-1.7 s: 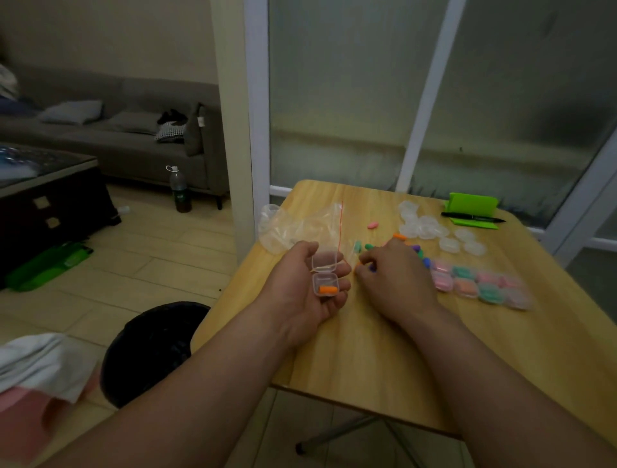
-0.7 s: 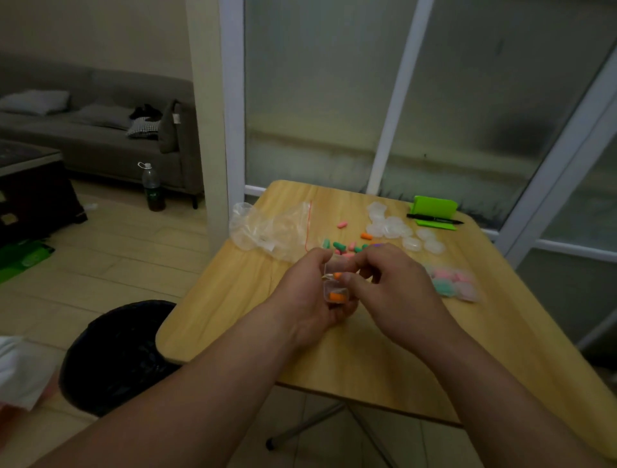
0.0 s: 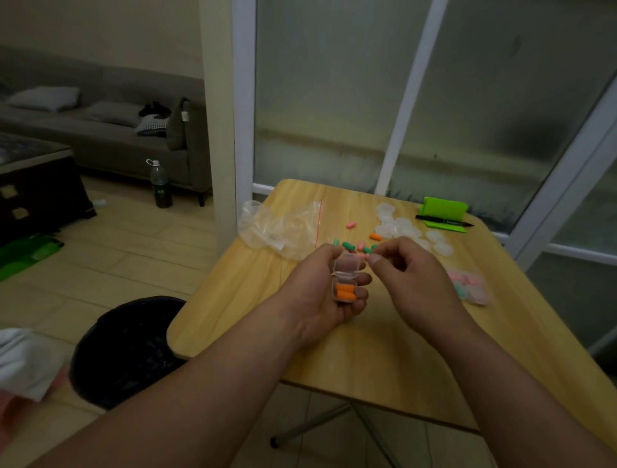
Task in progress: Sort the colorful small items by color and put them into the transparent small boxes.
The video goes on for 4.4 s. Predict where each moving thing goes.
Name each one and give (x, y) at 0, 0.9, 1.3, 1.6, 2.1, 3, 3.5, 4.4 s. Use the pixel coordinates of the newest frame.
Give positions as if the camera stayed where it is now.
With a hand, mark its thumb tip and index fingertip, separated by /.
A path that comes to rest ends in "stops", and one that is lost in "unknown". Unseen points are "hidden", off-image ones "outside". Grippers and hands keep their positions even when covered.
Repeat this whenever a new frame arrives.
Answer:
small clear plastic box: (345, 289) (351, 286) (361, 284) (388, 290) (425, 299) (412, 298) (412, 298) hidden
small clear plastic box: (422, 244) (422, 244) (422, 244) (422, 244) (422, 244) (422, 244) (418, 245) (388, 268)
left hand: (346, 254)/(367, 264) (361, 282)/(372, 278) (370, 290)/(378, 281) (400, 293)/(411, 294) (375, 264)/(377, 264) (363, 233)/(375, 220) (365, 225)/(376, 224) (391, 275)/(389, 265)
right hand: (372, 254)/(372, 254) (352, 292)/(355, 265) (362, 301)/(366, 269) (387, 304)/(385, 280) (421, 303)/(431, 289) (446, 256)/(444, 247) (421, 250)/(419, 241) (381, 272)/(383, 256)

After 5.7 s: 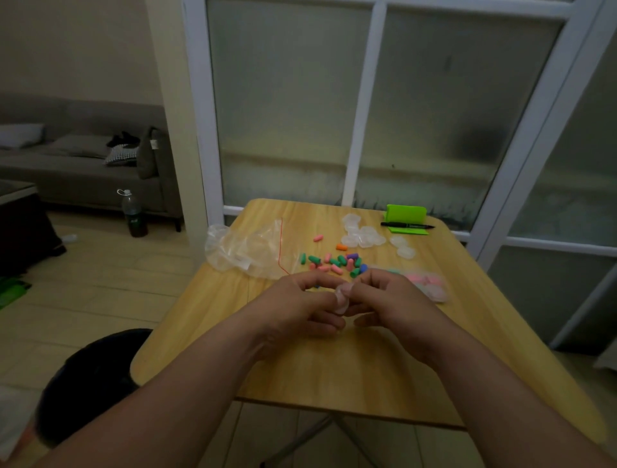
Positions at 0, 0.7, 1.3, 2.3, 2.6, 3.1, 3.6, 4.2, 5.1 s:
small clear plastic box: (342, 298) (340, 298) (321, 314) (291, 289) (296, 289) (311, 293) (298, 290) (287, 285) (318, 289)
pink foam earplug: hidden hidden hidden hidden (336, 259) (305, 295) (295, 299) (284, 294) (315, 298)
left hand: (347, 300)/(349, 289) (332, 301)/(335, 287) (331, 273)/(353, 306) (276, 262)/(304, 277) (282, 263)/(310, 276) (302, 262)/(329, 275) (285, 261)/(314, 274) (267, 258)/(296, 272) (307, 259)/(334, 274)
right hand: (341, 288)/(346, 297) (345, 280)/(343, 285) (333, 276)/(322, 280) (341, 263)/(347, 266) (337, 259)/(339, 262) (308, 294)/(308, 295) (351, 266)/(342, 264) (328, 263)/(327, 259) (337, 271)/(339, 270)

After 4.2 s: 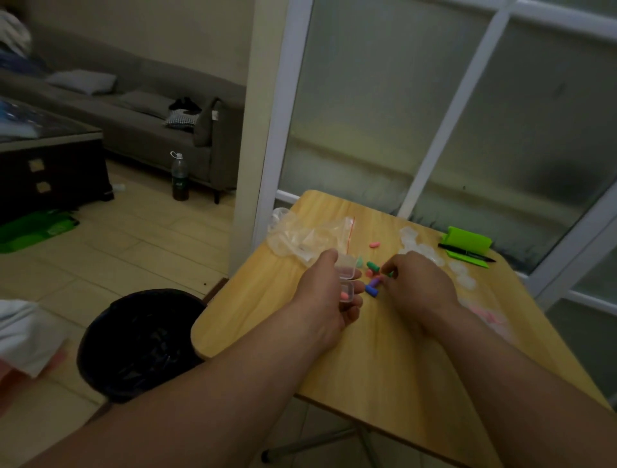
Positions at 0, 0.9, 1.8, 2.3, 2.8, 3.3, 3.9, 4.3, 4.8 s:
small clear plastic box: (345, 287) (380, 299) (391, 307) (378, 302) (395, 307) (463, 323) (476, 342) (465, 336) (465, 336)
pink foam earplug: (344, 295) (378, 308) (388, 315) hidden hidden hidden hidden hidden hidden
pink foam earplug: hidden (408, 285) (392, 309) hidden hidden hidden hidden hidden hidden
left hand: (335, 255)/(360, 276) (379, 266)/(403, 288) (395, 274)/(411, 295) (384, 276)/(404, 287) (406, 307)/(414, 306) (469, 324)/(483, 332) (428, 275)/(433, 278) (403, 254)/(417, 262) (403, 240)/(409, 245)
right hand: (387, 273)/(384, 268) (410, 286)/(412, 286) (425, 277)/(415, 265) (377, 306)/(382, 295) (395, 318)/(409, 278) (460, 328)/(461, 306) (474, 343)/(488, 343) (478, 323)/(491, 329) (468, 280)/(473, 273)

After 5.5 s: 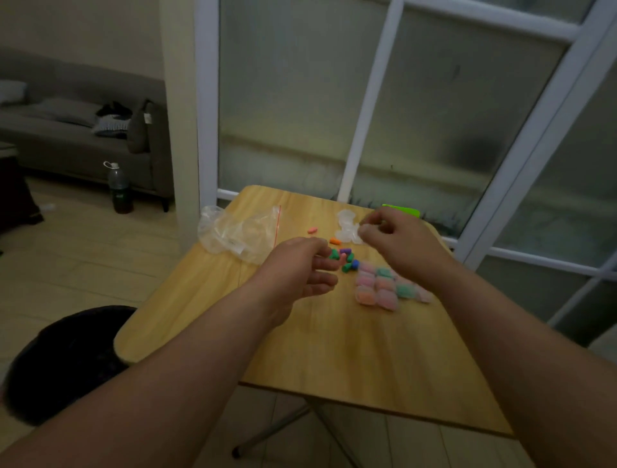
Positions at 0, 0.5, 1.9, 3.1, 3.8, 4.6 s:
small clear plastic box: (366, 232) (319, 285) (311, 297) (315, 294) (310, 297) (288, 284)
green foam earplug: hidden (314, 253) (314, 253) (314, 253) (314, 253) (303, 265)
left hand: (325, 246)/(333, 250) (320, 285)/(323, 281) (310, 312)/(317, 290) (316, 299)/(319, 288) (317, 316)/(331, 309) (285, 256)/(307, 269)
right hand: (362, 228)/(364, 226) (317, 285)/(317, 266) (310, 290)/(315, 298) (315, 285)/(321, 296) (315, 285)/(306, 280) (311, 253)/(319, 247)

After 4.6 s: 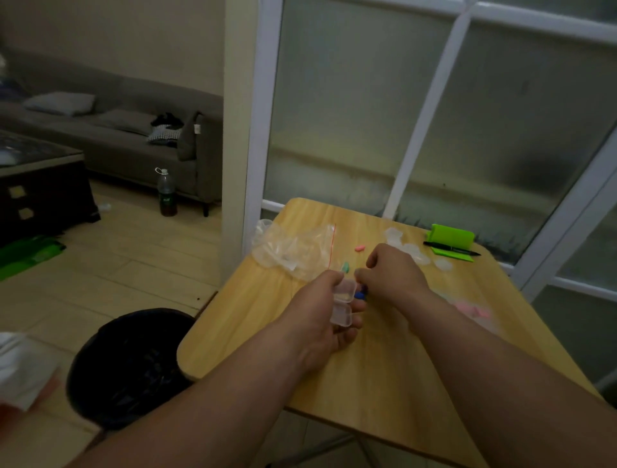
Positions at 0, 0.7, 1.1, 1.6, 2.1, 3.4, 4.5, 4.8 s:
small clear plastic box: (342, 307) (350, 305) (354, 306) (328, 300) (323, 293) (375, 315) (389, 313) (412, 322)
green foam earplug: (361, 289) (352, 303) (351, 315) (327, 309) (322, 303) (373, 323) hidden hidden
green foam earplug: (346, 268) (346, 268) (346, 268) (346, 268) (346, 265) (376, 315) hidden hidden
left hand: (342, 278)/(362, 292) (345, 276)/(365, 290) (354, 275)/(374, 287) (324, 270)/(347, 285) (320, 265)/(342, 279) (379, 285)/(399, 296) (397, 311)/(404, 312) (422, 321)/(433, 322)
right hand: (361, 273)/(369, 267) (359, 311)/(357, 306) (362, 313)/(358, 305) (369, 261)/(361, 252) (352, 267)/(348, 261) (400, 285)/(397, 282) (387, 325)/(402, 277) (402, 338)/(414, 294)

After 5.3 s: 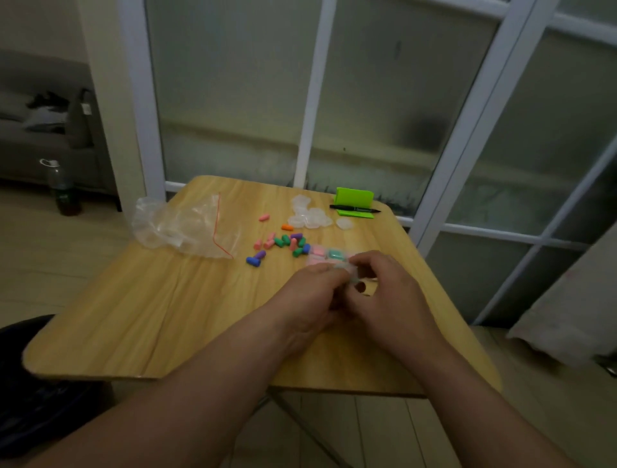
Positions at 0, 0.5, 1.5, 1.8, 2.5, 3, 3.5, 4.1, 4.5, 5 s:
small clear plastic box: (347, 274) (362, 284) (354, 283) (354, 283) (354, 283) hidden hidden hidden hidden hidden
small clear plastic box: (325, 222) (325, 222) (325, 222) (316, 220) (314, 211) (281, 248) (283, 262) (284, 257) (285, 262) (284, 270)
left hand: (351, 273)/(363, 272) (303, 246)/(306, 242) (275, 217)/(286, 211) (275, 215)/(285, 210) (286, 224)/(290, 224) (281, 244)/(284, 241) (286, 265)/(289, 253) (282, 255)/(295, 266) (289, 266)/(290, 254) (285, 270)/(292, 259)
right hand: (344, 282)/(351, 259) (357, 289)/(365, 270) (333, 227)/(329, 214) (316, 227)/(310, 211) (315, 221)/(318, 207) (283, 252)/(283, 231) (284, 254)/(287, 257) (281, 262)/(285, 242) (292, 250)/(288, 257) (284, 262)/(289, 265)

